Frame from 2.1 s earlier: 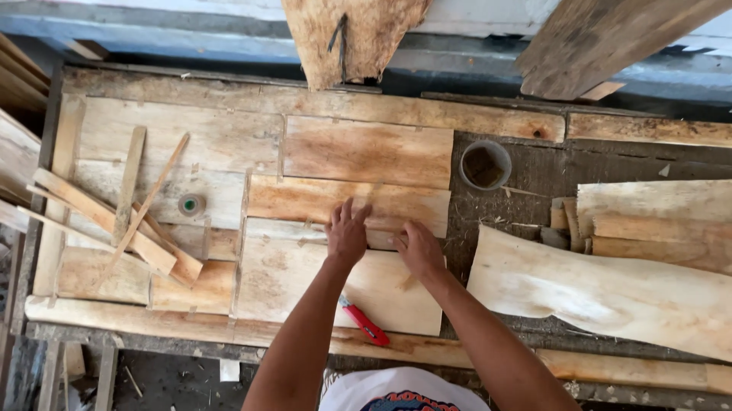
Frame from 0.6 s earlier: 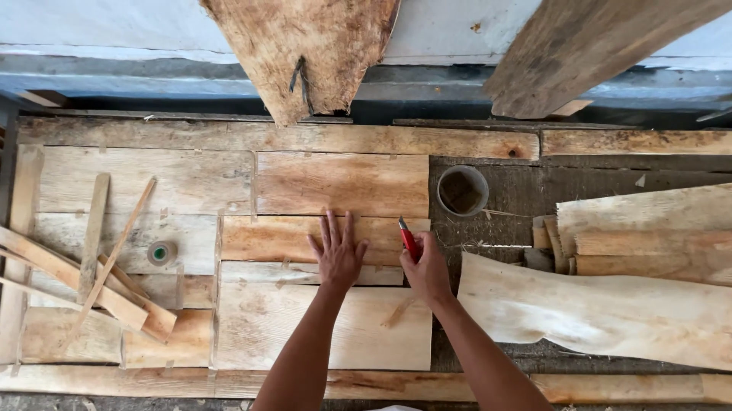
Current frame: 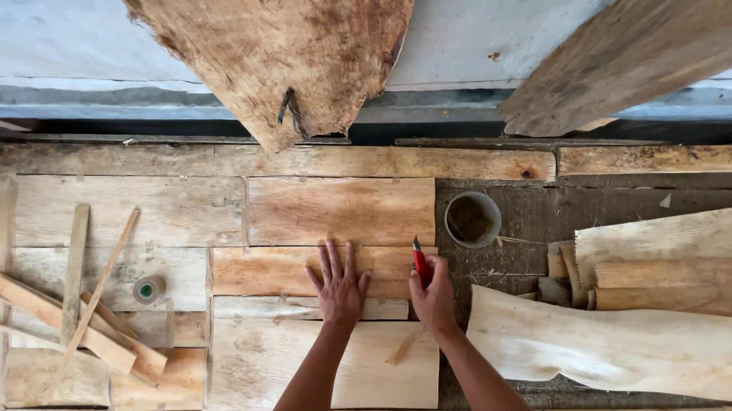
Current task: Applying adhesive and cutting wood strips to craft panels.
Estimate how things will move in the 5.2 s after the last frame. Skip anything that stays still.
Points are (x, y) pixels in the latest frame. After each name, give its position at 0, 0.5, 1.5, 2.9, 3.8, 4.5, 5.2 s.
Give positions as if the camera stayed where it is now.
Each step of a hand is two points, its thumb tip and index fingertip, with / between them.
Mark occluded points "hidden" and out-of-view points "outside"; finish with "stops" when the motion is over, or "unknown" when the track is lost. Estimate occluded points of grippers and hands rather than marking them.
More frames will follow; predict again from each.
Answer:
red utility knife: (420, 264) (448, 274) (386, 259) (391, 255) (380, 255) stops
right hand: (413, 271)/(425, 259) (443, 280)/(450, 268) (395, 274)/(389, 248) (406, 270)/(395, 245) (399, 266)/(382, 245) (400, 266)/(382, 245) (410, 266)/(380, 244)

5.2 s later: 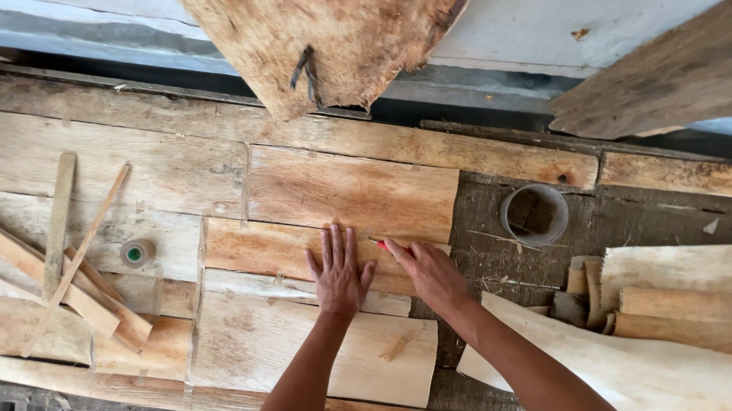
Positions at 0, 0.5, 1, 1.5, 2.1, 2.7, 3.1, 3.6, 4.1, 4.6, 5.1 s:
red utility knife: (385, 245) (382, 247) (382, 244) (384, 244) (399, 245) (419, 248) (441, 251) (472, 254) (484, 239) (518, 266) (518, 266)
right hand: (418, 264)/(389, 237) (417, 262)/(385, 236) (418, 258)/(387, 237) (416, 258)/(389, 236) (442, 261)/(405, 237) (458, 267)/(426, 241) (486, 266)/(447, 242) (507, 270)/(480, 245) (482, 256)/(486, 236) (448, 240)/(454, 238) (449, 235)/(454, 232)

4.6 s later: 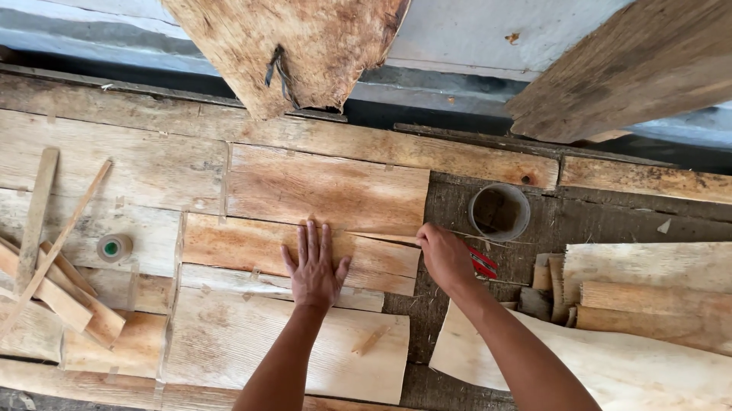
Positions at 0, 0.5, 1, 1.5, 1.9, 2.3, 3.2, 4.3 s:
red utility knife: (480, 263) (480, 263) (480, 263) (480, 263) (480, 263) (480, 263) (454, 252) (361, 235)
left hand: (348, 256)/(324, 223) (348, 256)/(324, 223) (348, 257)/(324, 223) (348, 256)/(325, 223) (349, 256)/(327, 223) (348, 256)/(338, 226) stops
right hand: (417, 240)/(423, 238) (418, 235)/(423, 232) (418, 237)/(422, 233) (418, 238)/(423, 234) (418, 234)/(422, 231) (419, 246)/(422, 241) (461, 266)/(467, 251) (390, 244)/(368, 231)

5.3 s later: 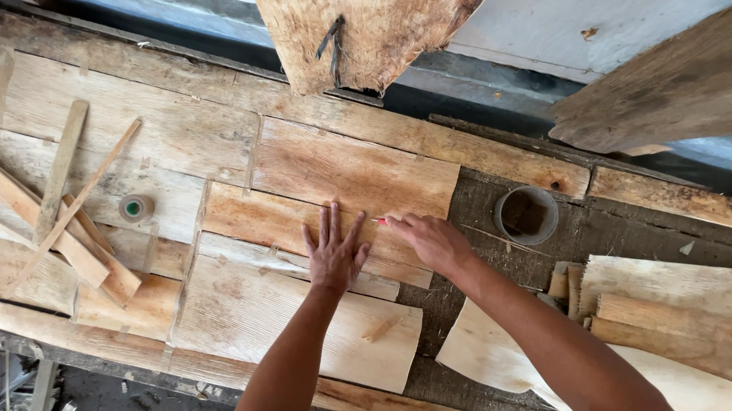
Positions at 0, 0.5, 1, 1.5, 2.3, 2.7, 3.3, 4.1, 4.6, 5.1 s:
red utility knife: (384, 221) (392, 224) (399, 227) (407, 227) (432, 235) (444, 238) (447, 239) (484, 252) (514, 253) (514, 253)
left hand: (369, 243)/(362, 211) (369, 243)/(361, 211) (369, 243)/(361, 211) (370, 243)/(362, 211) (370, 243)/(362, 210) (370, 243)/(363, 211) (369, 242)/(363, 210) (369, 243)/(362, 211) (367, 245)/(360, 213) (371, 261)/(399, 226)
right hand: (412, 231)/(387, 218) (423, 233)/(397, 220) (433, 236)/(402, 222) (445, 241)/(413, 225) (471, 250)/(436, 230) (490, 252)/(447, 233) (490, 256)/(451, 233) (497, 266)/(493, 245) (451, 248)/(453, 232) (440, 240)/(441, 238)

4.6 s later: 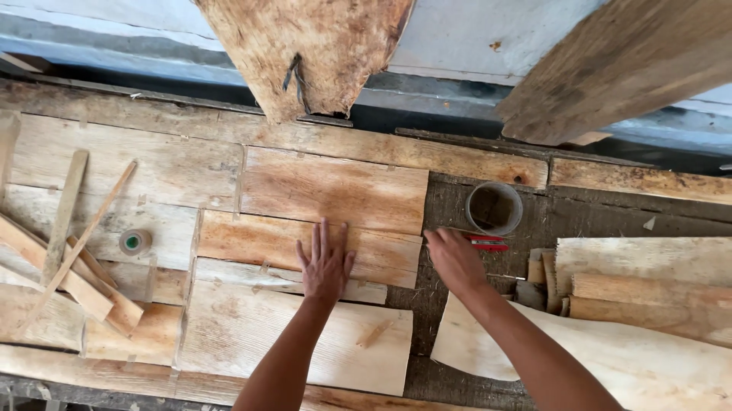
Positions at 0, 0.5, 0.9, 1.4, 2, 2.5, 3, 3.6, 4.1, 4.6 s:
red utility knife: (486, 243) (486, 243) (486, 243) (486, 243) (486, 243) (486, 243) (486, 243) (474, 243) (415, 236) (371, 231)
thin wood veneer sliver: (401, 236) (400, 234) (400, 236) (400, 236) (398, 236) (406, 222) (423, 198) stops
left hand: (354, 253)/(344, 224) (359, 268)/(381, 232) (363, 267)/(382, 232) (363, 269)/(382, 234) (365, 270)/(382, 234) (361, 269)/(383, 235) (363, 268)/(384, 233) (362, 263)/(373, 230) (367, 261)/(364, 230) (368, 262)/(356, 230)
right hand: (430, 247)/(430, 232) (419, 241)/(421, 240) (416, 240)/(420, 239) (423, 238)/(421, 234) (413, 242)/(417, 231) (419, 223)/(419, 220) (437, 226)/(435, 211) (468, 248)/(464, 236) (418, 251)/(421, 232) (386, 242)/(372, 222)

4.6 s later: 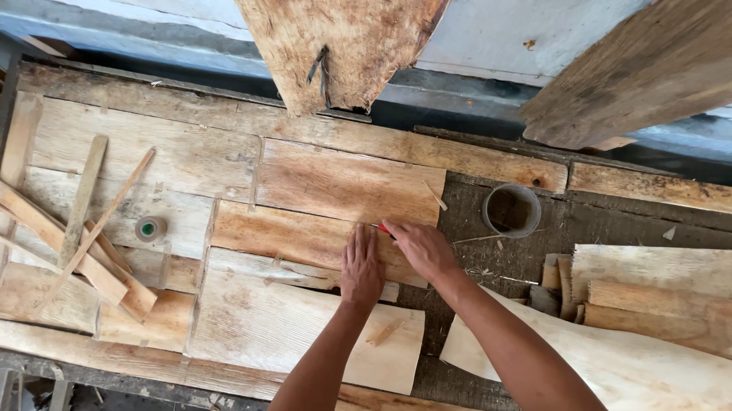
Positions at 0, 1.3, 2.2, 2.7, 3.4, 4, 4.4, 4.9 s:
red utility knife: (385, 229) (378, 227) (381, 225) (388, 228) (402, 233) (424, 239) (429, 238) (435, 240)
right hand: (399, 241)/(386, 220) (401, 237)/(384, 221) (402, 229)/(384, 219) (407, 229)/(394, 223) (424, 238)/(408, 228) (449, 245)/(427, 231) (457, 247)/(433, 231) (459, 250)/(440, 233)

